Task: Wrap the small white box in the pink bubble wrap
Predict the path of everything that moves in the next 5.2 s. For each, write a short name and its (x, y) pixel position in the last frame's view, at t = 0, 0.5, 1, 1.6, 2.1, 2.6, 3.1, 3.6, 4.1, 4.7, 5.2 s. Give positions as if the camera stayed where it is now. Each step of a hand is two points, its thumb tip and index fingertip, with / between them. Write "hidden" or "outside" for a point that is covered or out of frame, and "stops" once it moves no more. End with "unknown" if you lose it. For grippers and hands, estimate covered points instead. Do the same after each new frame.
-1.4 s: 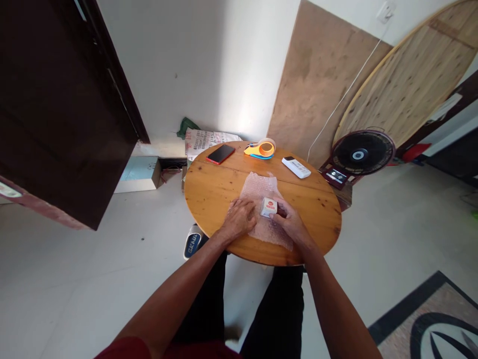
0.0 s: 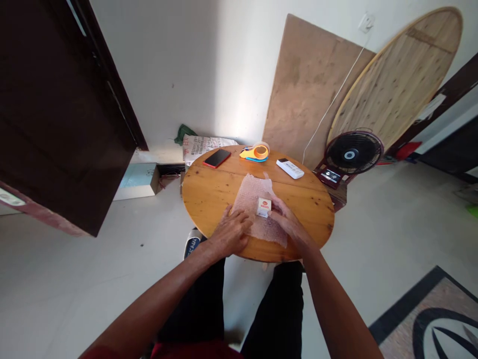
pink bubble wrap sheet: (258, 208) (263, 197) (268, 190) (265, 188) (265, 191) (262, 194) (263, 196) (259, 200) (258, 201) (265, 204) (267, 199)
left hand: (245, 234)/(251, 231) (249, 215)/(252, 217) (259, 212)/(257, 200) (263, 204)/(260, 205) (263, 208)/(257, 207) (263, 208)/(261, 203) (258, 205)/(257, 198) (242, 205)/(240, 203) (241, 206)/(237, 207) (258, 204)/(259, 206) (260, 212)/(265, 215)
right hand: (268, 211)/(268, 195) (283, 219)/(282, 201) (278, 208)/(275, 208) (277, 206)/(276, 213) (277, 210)/(275, 216) (279, 212)/(280, 199) (267, 213)/(263, 209) (268, 214)/(260, 206) (268, 213)/(257, 210) (265, 214)/(261, 210) (267, 215)/(264, 205)

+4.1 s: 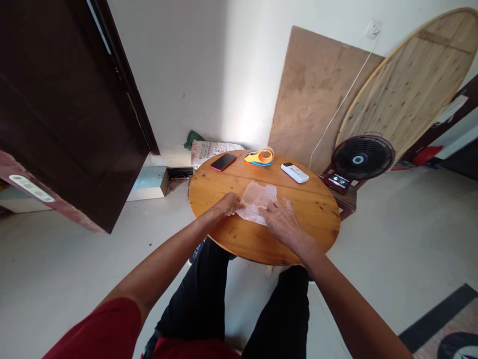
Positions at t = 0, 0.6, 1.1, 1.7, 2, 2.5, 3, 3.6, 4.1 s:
pink bubble wrap sheet: (258, 202) (263, 205) (265, 201) (269, 203) (274, 208) (274, 209) (272, 208) (270, 205) (267, 203)
left hand: (244, 208)/(241, 210) (261, 207)/(262, 208) (262, 215)/(267, 218) (265, 217)/(265, 221) (263, 217)/(264, 221) (263, 217)/(264, 220) (263, 217)/(265, 220) (265, 219)/(265, 222) (261, 219)/(267, 212)
right hand: (270, 215)/(260, 213) (267, 216)/(264, 213) (269, 218)/(267, 208) (273, 222)/(273, 211) (282, 220)/(284, 220) (284, 218)/(286, 225) (282, 220)/(286, 211) (274, 209)/(277, 201) (270, 208)/(272, 200)

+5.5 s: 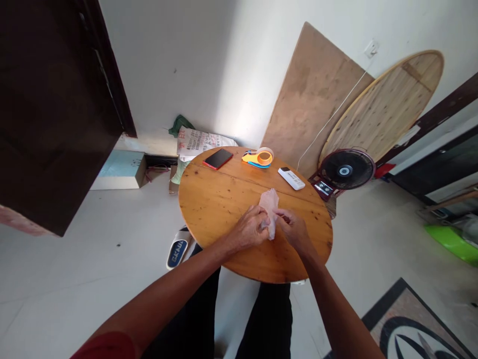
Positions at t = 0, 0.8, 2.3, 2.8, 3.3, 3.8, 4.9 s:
small white box: hidden hidden (270, 219) (269, 230) stops
pink bubble wrap sheet: (270, 211) (270, 211) (270, 217) (269, 229) (266, 229) (267, 231) (268, 226)
left hand: (266, 230)/(269, 226) (264, 230)/(268, 228) (265, 228)/(269, 225) (262, 228)/(265, 207) (258, 228)/(263, 225) (257, 232)/(265, 224) (272, 231)/(271, 219)
right hand: (277, 216)/(273, 213) (273, 201)/(275, 206) (272, 217)/(274, 217) (270, 231)/(268, 226) (275, 238)/(266, 230) (275, 238)/(264, 230) (271, 232)/(268, 221)

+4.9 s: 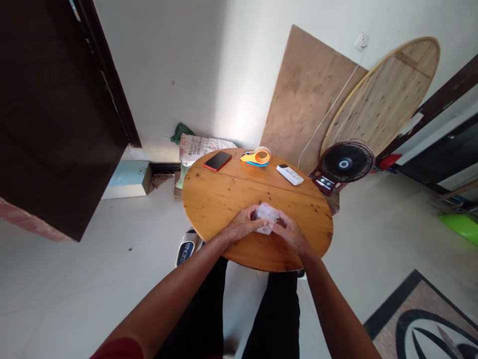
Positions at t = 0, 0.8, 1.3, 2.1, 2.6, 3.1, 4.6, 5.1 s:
left hand: (269, 223)/(269, 212) (267, 222)/(268, 215) (269, 224)/(269, 215) (268, 221)/(268, 217) (264, 214)/(265, 211) (263, 215)/(265, 214) (258, 213)/(262, 206) (258, 212)/(262, 207)

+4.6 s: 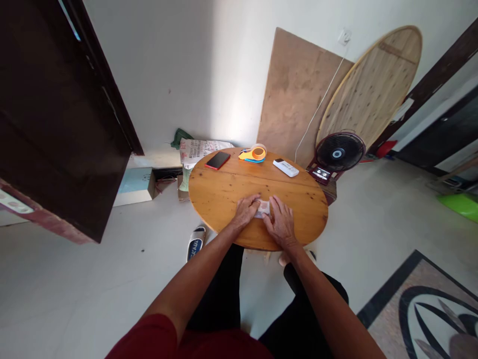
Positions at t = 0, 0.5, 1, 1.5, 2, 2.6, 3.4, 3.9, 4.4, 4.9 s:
right hand: (264, 214)/(269, 198) (266, 214)/(264, 204) (266, 214)/(264, 205) (274, 213)/(275, 203) (269, 216)/(265, 205) (270, 214)/(270, 203) (275, 211)/(274, 203) (278, 202)/(279, 195) (266, 191)/(264, 193) (265, 199)/(264, 201)

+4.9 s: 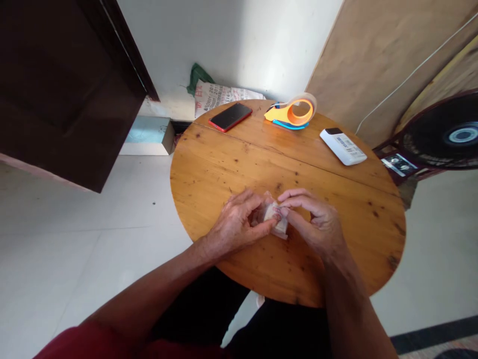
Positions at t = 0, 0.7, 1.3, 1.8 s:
left hand: (276, 218)/(273, 207) (275, 220)/(273, 203) (277, 221)/(275, 206) (260, 222)/(271, 197)
right hand: (284, 209)/(280, 212) (285, 226)/(274, 213) (292, 231)/(283, 211) (288, 229)/(282, 215)

